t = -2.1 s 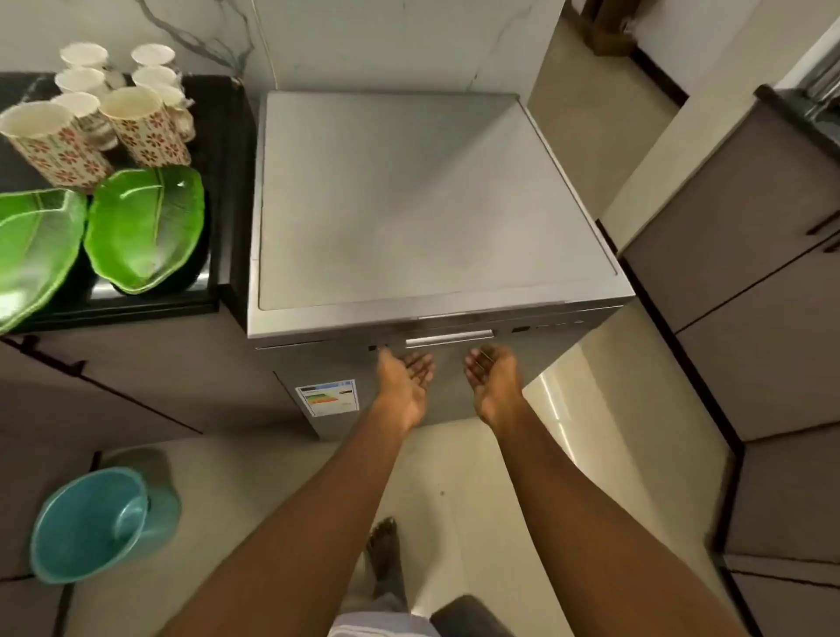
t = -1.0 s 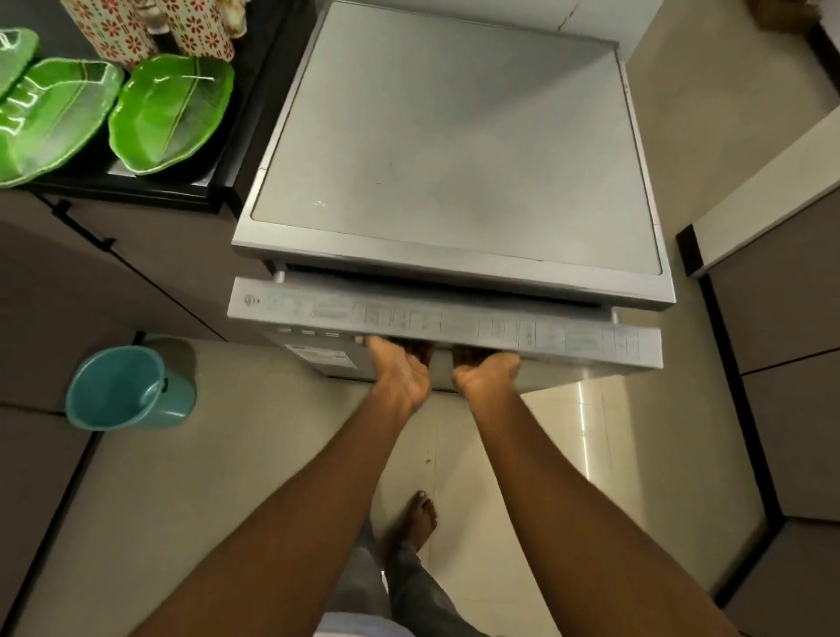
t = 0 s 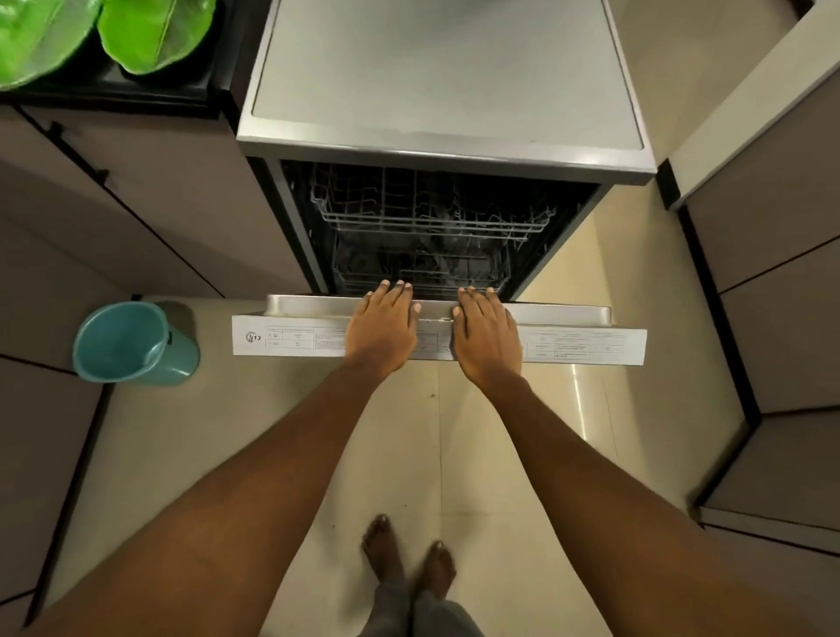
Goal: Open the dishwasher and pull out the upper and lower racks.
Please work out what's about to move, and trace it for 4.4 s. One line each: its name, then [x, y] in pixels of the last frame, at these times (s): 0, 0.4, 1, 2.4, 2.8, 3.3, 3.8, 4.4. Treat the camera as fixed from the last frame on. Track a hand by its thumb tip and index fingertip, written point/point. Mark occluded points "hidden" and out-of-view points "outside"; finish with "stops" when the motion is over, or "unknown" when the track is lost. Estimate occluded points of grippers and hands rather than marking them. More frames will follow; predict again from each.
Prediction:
silver dishwasher door: [437, 328] [428, 361] [417, 404] [414, 406] stops
left hand: [414, 305]/[406, 284] [406, 378]/[404, 358] [389, 506]/[396, 479] [403, 512]/[398, 499] [403, 478]/[397, 460] [412, 394]/[403, 372] [421, 258]/[416, 232] [407, 229]/[413, 221]
right hand: [460, 310]/[464, 290] [454, 393]/[457, 370] [441, 525]/[437, 490] [428, 512]/[436, 499] [459, 479]/[460, 468] [457, 396]/[460, 383] [453, 265]/[460, 240] [459, 234]/[458, 222]

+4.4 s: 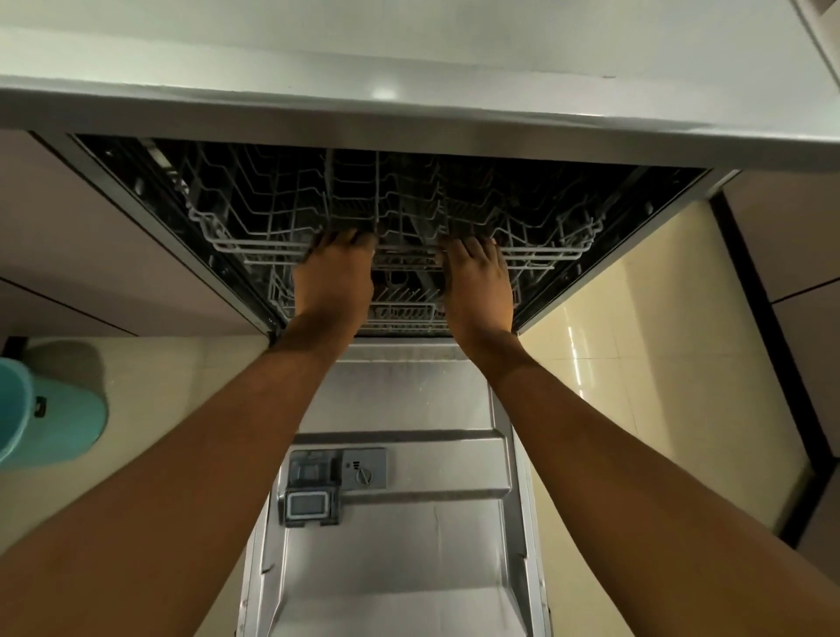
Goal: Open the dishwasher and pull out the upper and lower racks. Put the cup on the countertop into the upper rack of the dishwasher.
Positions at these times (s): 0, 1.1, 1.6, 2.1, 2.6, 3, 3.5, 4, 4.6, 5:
grey wire upper rack: [396, 210] [399, 343] [404, 371] [406, 388] [435, 362] stops
left hand: [359, 258]/[370, 242] [342, 551]/[364, 536] outside/[361, 614] outside outside outside unknown
right hand: [449, 263]/[445, 241] [468, 571]/[452, 546] outside/[453, 627] outside outside outside unknown

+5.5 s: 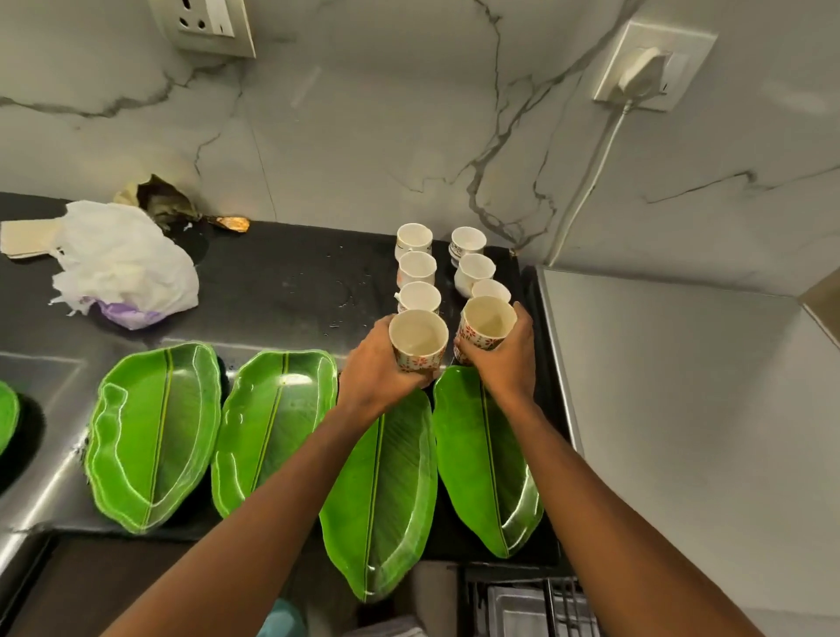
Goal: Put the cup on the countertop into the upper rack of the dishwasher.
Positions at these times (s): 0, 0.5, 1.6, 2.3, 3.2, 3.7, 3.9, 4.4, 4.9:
white mug with red flowers: [417, 341] [413, 324] [582, 466] outside outside [614, 627] [606, 615] [587, 603] [600, 609]
cream mug with red flowers: [486, 326] [490, 321] [700, 532] outside outside outside outside outside outside
left hand: [444, 372]/[404, 316] [435, 349]/[395, 299] [630, 535]/[577, 437] outside outside outside/[642, 616] outside/[638, 609] [575, 626]/[615, 595] outside/[623, 598]
right hand: [456, 338]/[515, 303] [455, 330]/[513, 303] [669, 548]/[754, 512] outside outside outside outside outside outside

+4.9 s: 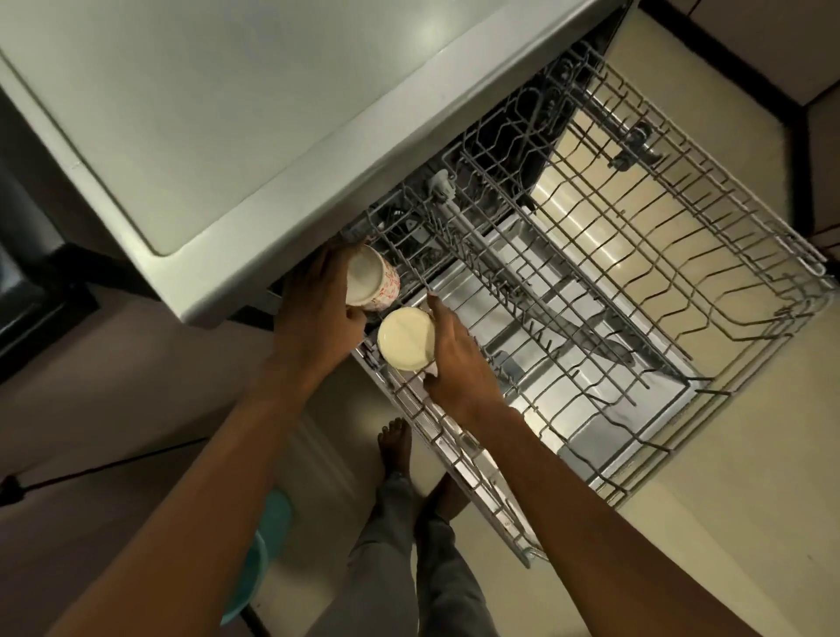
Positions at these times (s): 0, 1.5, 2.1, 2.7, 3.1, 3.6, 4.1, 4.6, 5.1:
left hand: [354, 313]/[356, 249] outside outside outside outside outside outside outside outside
right hand: [426, 383]/[432, 297] outside outside outside outside outside outside outside outside

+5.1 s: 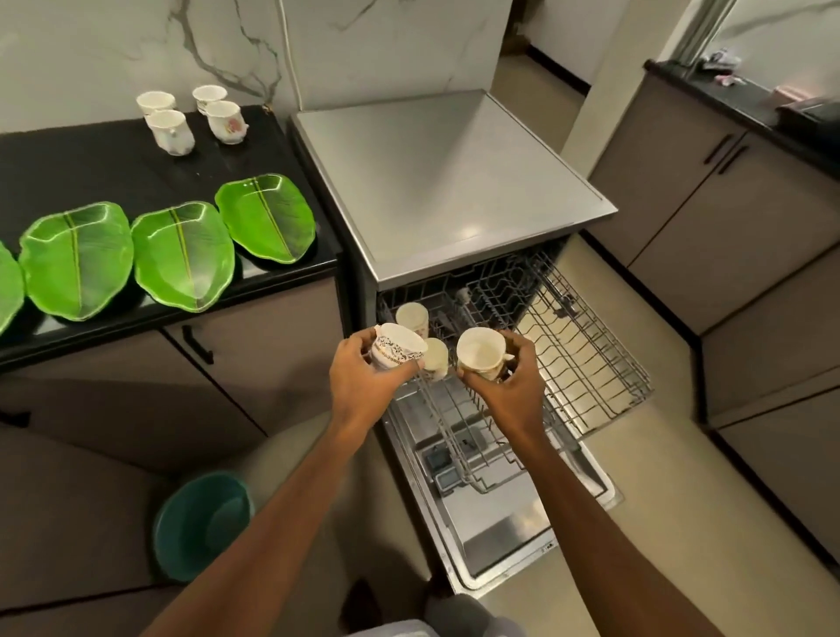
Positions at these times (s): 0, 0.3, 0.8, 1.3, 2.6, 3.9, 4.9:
small white cup with black pattern: [396, 348] [431, 349] [461, 366] [456, 389] [452, 398] [444, 399] [444, 399]
small cup with orange pattern: [482, 355] [511, 361] [506, 401] [473, 421] [460, 429] stops
left hand: [422, 363]/[379, 329] [456, 365]/[414, 329] [471, 385]/[465, 346] [449, 393]/[470, 369] [449, 399]/[467, 377] [322, 277]/[310, 250] [188, 141]/[166, 121]
right hand: [457, 374]/[499, 334] [493, 382]/[525, 351] [497, 421]/[513, 382] [471, 435]/[479, 404] [491, 429]/[482, 404] [383, 265]/[369, 244] [252, 132]/[245, 115]

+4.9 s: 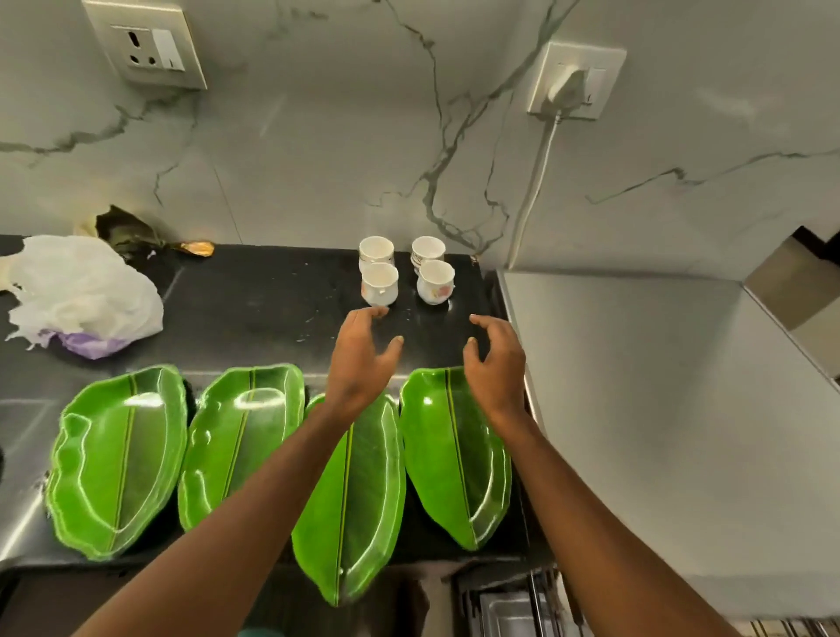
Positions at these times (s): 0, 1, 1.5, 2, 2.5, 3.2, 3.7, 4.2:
small white cup with faint motif: [379, 284] [383, 284] [376, 321] [386, 449] [488, 636] outside outside outside
small white cup with pink flower: [436, 281] [443, 282] [459, 318] [489, 444] outside outside outside outside
left hand: [400, 339]/[385, 310] [404, 292]/[371, 273] [400, 339]/[360, 307] [415, 480]/[365, 433] outside/[468, 611] outside outside outside
right hand: [473, 341]/[472, 318] [423, 290]/[448, 268] [431, 327]/[467, 299] [451, 466]/[506, 424] outside/[655, 620] outside outside outside

